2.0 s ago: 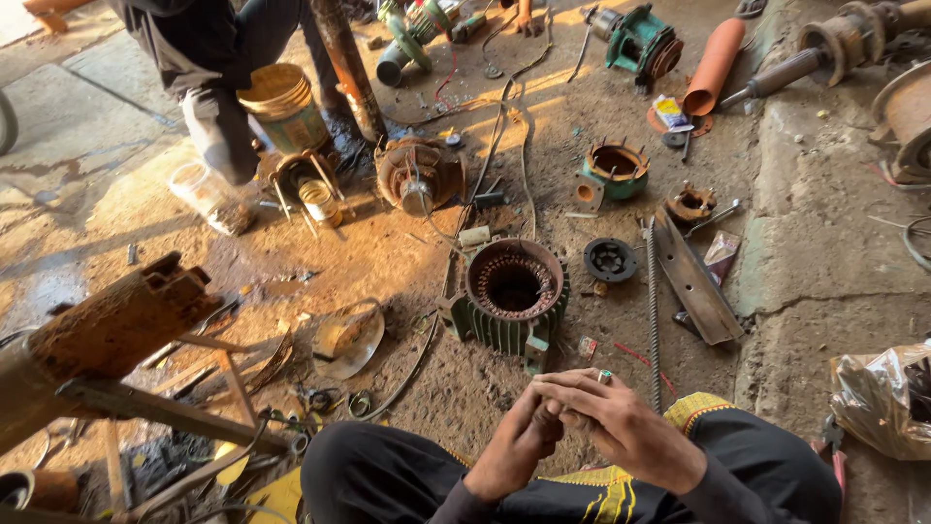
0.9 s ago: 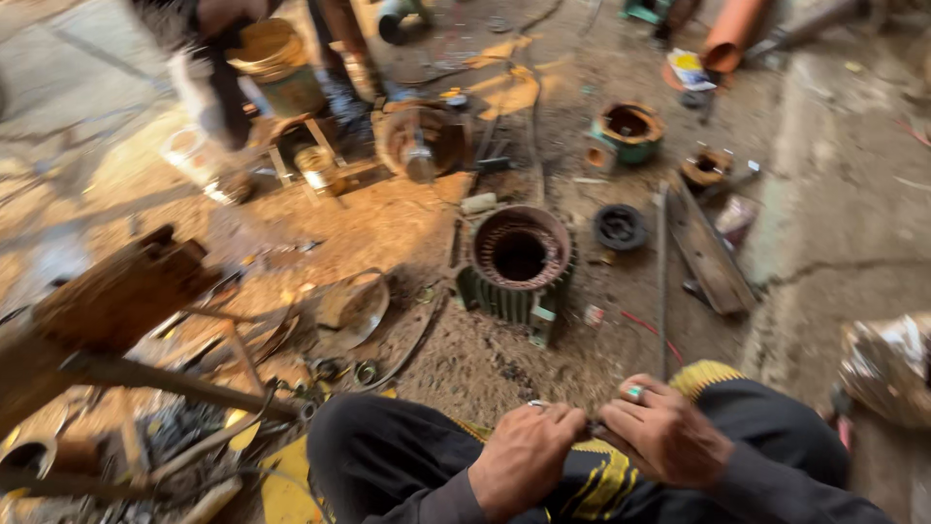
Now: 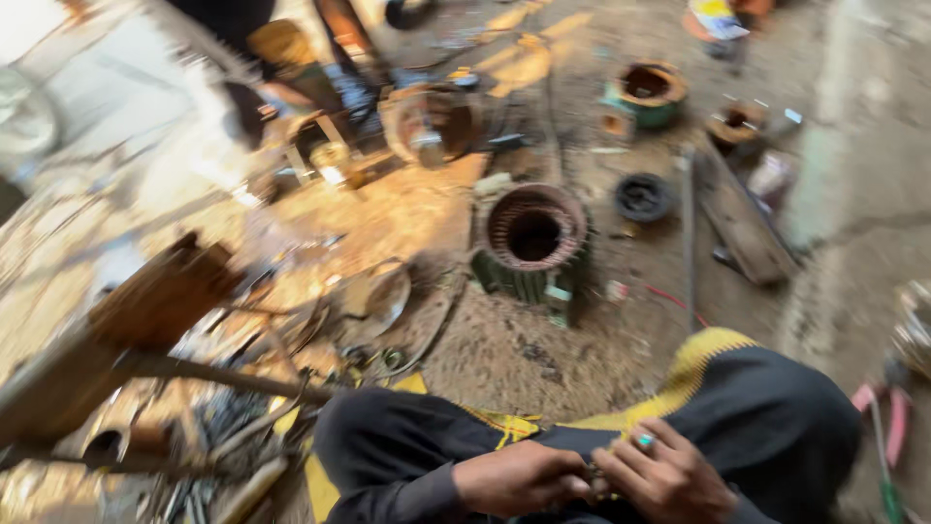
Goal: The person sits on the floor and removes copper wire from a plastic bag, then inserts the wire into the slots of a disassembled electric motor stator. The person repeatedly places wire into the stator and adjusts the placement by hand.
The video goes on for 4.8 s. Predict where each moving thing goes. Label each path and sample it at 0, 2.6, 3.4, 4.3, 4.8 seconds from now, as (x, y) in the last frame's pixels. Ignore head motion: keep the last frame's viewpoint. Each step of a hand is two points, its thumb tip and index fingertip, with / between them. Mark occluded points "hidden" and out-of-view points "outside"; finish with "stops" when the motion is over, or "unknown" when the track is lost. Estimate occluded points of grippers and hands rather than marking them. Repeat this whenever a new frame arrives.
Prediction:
pliers with pink-red handles: (886, 393) (875, 402) (854, 212) (630, 217) (621, 189)
left hand: (579, 493)/(577, 490) (448, 382)/(447, 367) (504, 329)/(506, 314) (528, 189)/(511, 187) (523, 224)/(498, 211)
right hand: (616, 480)/(602, 451) (897, 375)/(912, 382) (857, 260)/(914, 180) (608, 212)/(614, 218) (605, 195)/(622, 193)

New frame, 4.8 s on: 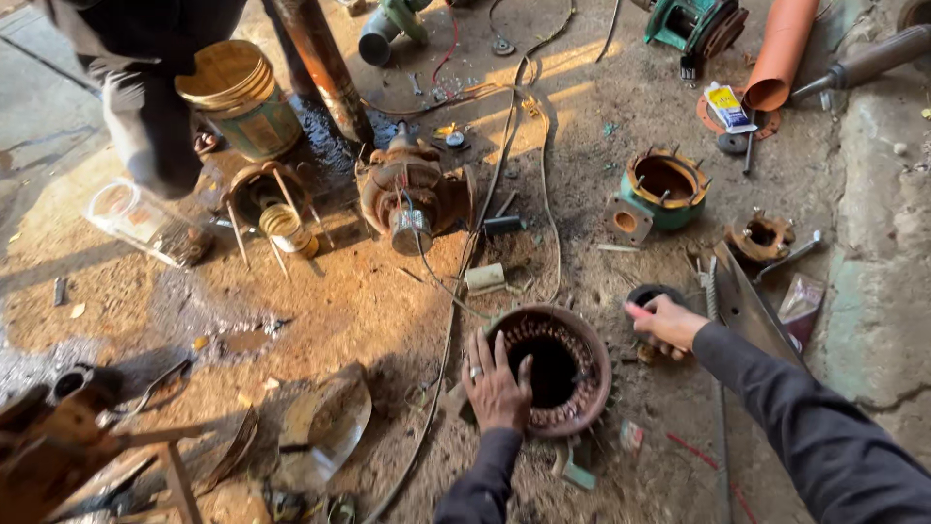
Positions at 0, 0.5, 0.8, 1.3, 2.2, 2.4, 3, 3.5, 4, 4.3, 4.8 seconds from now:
left hand: (527, 355)/(495, 330) (526, 359)/(497, 334) (525, 365)/(498, 341) (524, 349)/(494, 319) outside outside outside outside outside outside outside
right hand: (627, 322)/(644, 316) (569, 147)/(574, 139) (540, 237)/(538, 222) (773, 435)/(782, 419) outside outside outside outside outside outside outside

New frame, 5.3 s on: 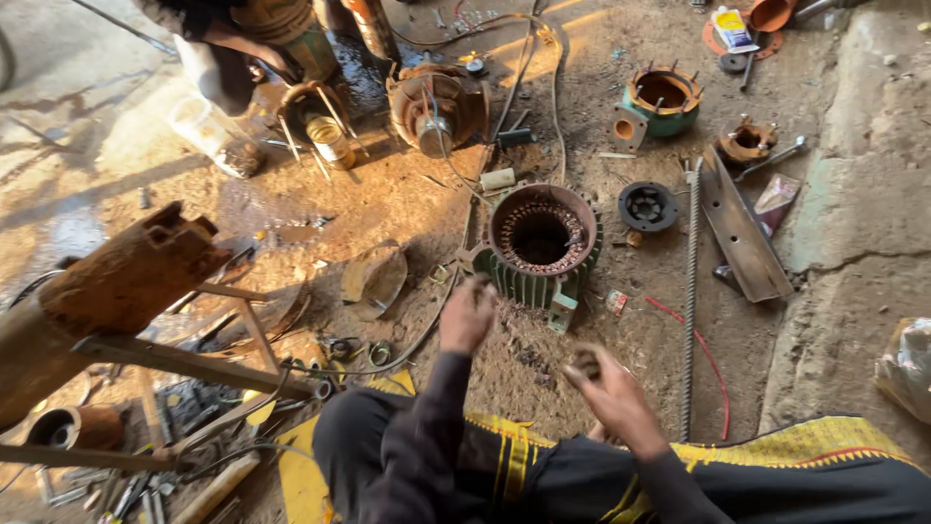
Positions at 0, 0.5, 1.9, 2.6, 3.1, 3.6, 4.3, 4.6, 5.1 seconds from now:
green finned motor stator: (540, 245) (538, 243) (548, 266) (539, 253) (540, 247) (540, 260) (509, 280) (514, 294) (502, 325)
left hand: (492, 288)/(487, 276) (480, 249)/(467, 238) (484, 277)/(483, 269) (469, 242)/(464, 239) (467, 244)/(469, 248) (454, 261)/(463, 263) (424, 282)/(421, 275) (484, 274)/(479, 258) (485, 295)/(468, 280)
right hand: (565, 369)/(576, 350) (546, 248)/(599, 228) (534, 210)/(538, 197) (546, 196)/(550, 189) (544, 189)/(548, 185) (546, 198)/(551, 192) (516, 259)/(512, 258) (494, 306)/(495, 296) (497, 349)/(499, 335)

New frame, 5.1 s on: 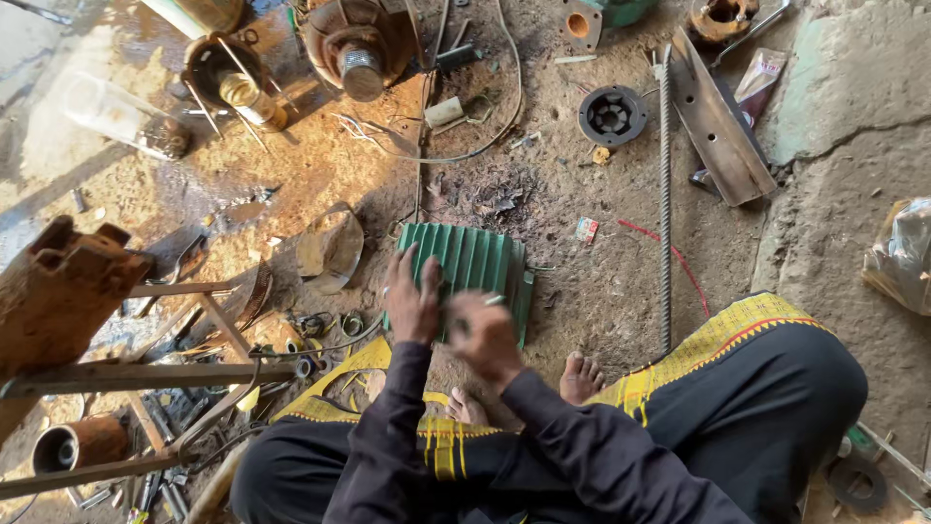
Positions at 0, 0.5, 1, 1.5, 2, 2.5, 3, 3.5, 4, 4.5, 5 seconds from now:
left hand: (429, 259)/(413, 243) (450, 265)/(440, 255) (464, 280)/(443, 258) (459, 292)/(446, 266) (460, 292)/(448, 265) (460, 294)/(447, 264) (460, 293)/(447, 267) (461, 293)/(448, 269) (460, 296)/(449, 273) (467, 304)/(443, 272) (420, 305)/(427, 296)
right hand: (452, 313)/(453, 297) (550, 214)/(569, 206) (561, 254)/(560, 257) (519, 230)/(519, 199) (540, 195)/(544, 193) (503, 233)/(513, 222) (516, 224)/(521, 216) (569, 193)/(567, 180) (514, 156)/(518, 145) (516, 163)/(520, 164) (423, 278)/(418, 277)

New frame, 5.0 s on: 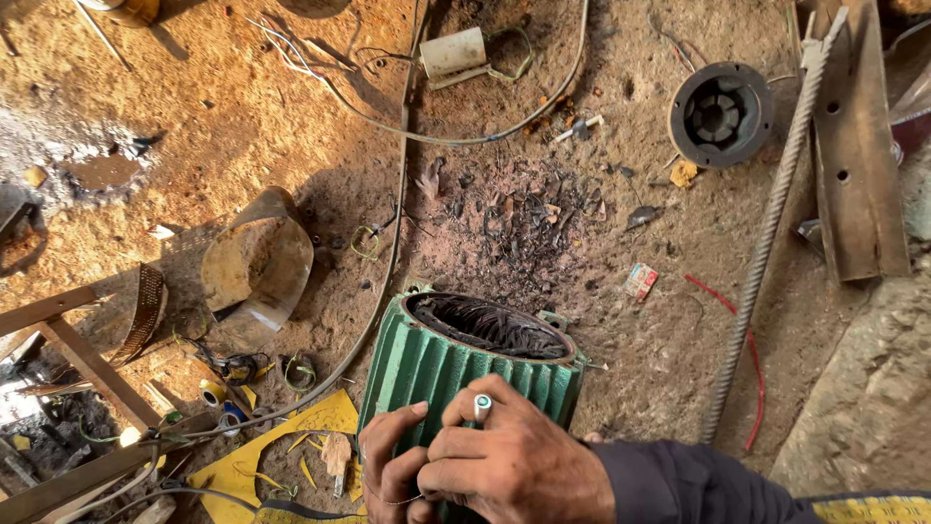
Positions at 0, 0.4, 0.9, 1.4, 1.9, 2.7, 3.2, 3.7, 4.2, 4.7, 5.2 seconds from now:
green finned motor stator: (473, 390) (467, 404) (468, 404) (468, 410) (469, 414) (465, 415) (462, 419) (465, 409) (467, 410) (460, 415) (453, 431)
bunch of thin copper wire scraps: (412, 498) (396, 484) (396, 482) (421, 452) (422, 444) (417, 417) (413, 392) (416, 374) (422, 377) (425, 380) (417, 363)
left hand: (426, 498)/(428, 444) (425, 456)/(435, 448) (440, 444)/(437, 443) (451, 438)/(439, 437) (436, 424)/(441, 411) (425, 410)/(434, 394) (401, 386)/(418, 383) (408, 369)/(418, 370) (408, 367)/(419, 370) (411, 369)/(419, 370) (424, 372)/(425, 353)
right hand: (439, 485)/(431, 487) (532, 230)/(536, 223) (513, 261)/(524, 254) (525, 252)/(532, 252) (517, 246)/(529, 244) (430, 428)/(445, 410) (459, 400)/(458, 381) (545, 187)/(551, 184) (539, 215)/(540, 186) (491, 254)/(481, 240) (458, 346)/(439, 314)

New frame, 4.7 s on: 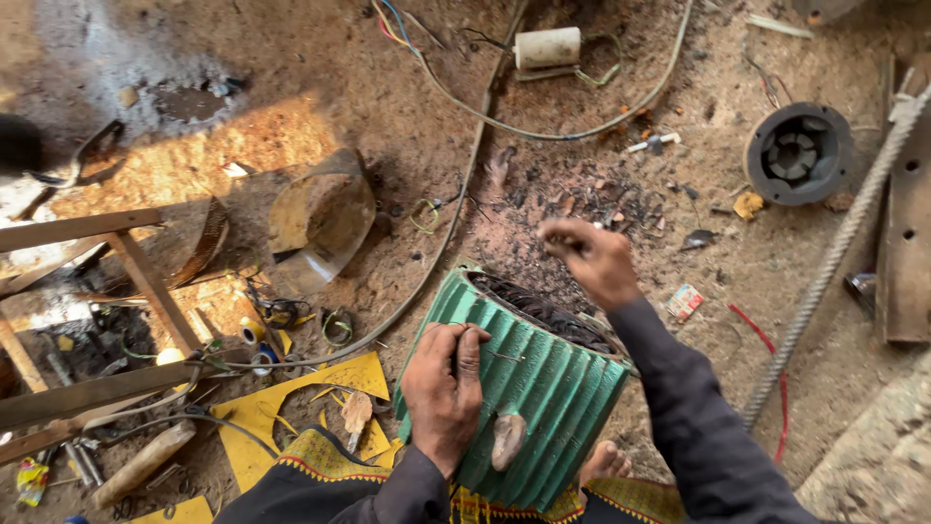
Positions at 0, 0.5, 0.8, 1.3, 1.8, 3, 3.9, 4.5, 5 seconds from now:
bunch of thin copper wire scraps: (483, 346) (482, 328) (458, 343) (460, 334) (467, 329) (447, 331) (459, 317) (469, 317) (470, 321)
left hand: (474, 333)/(477, 337) (485, 338)/(487, 321) (468, 337)/(472, 328) (450, 320)/(468, 329) (468, 322)/(474, 311) (452, 330)/(458, 317) (470, 320)/(478, 311) stops
right hand: (551, 246)/(544, 230) (523, 320)/(518, 283) (491, 352)/(467, 283) (572, 268)/(584, 222) (675, 224)/(697, 219) (454, 334)/(456, 318) (692, 309)/(664, 283) (622, 246)/(629, 209) (567, 248)/(551, 202)

